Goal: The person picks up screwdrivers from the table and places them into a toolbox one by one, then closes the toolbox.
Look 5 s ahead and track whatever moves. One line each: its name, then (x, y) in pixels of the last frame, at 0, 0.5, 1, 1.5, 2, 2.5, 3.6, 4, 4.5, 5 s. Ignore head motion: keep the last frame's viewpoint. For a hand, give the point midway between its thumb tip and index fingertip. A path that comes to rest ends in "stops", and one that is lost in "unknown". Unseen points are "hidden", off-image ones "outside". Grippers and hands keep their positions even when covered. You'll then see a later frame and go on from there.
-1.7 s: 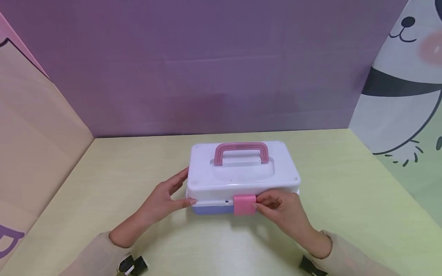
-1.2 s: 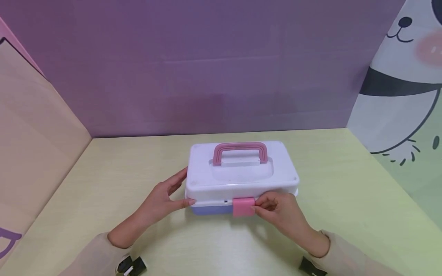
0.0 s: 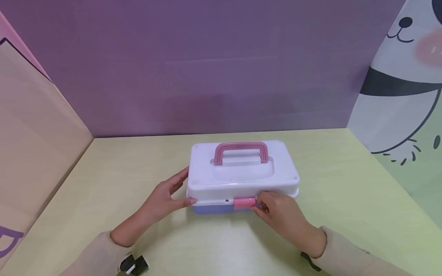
right hand: (250, 207) (248, 210) (248, 212) (249, 204) (248, 203) (248, 204) (244, 203) stops

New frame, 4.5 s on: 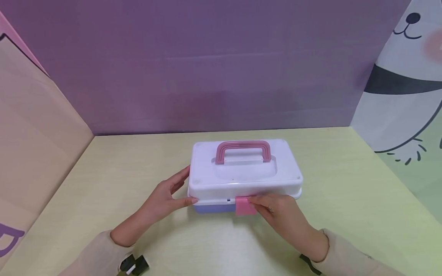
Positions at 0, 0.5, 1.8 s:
right hand: (245, 203) (243, 204) (241, 190)

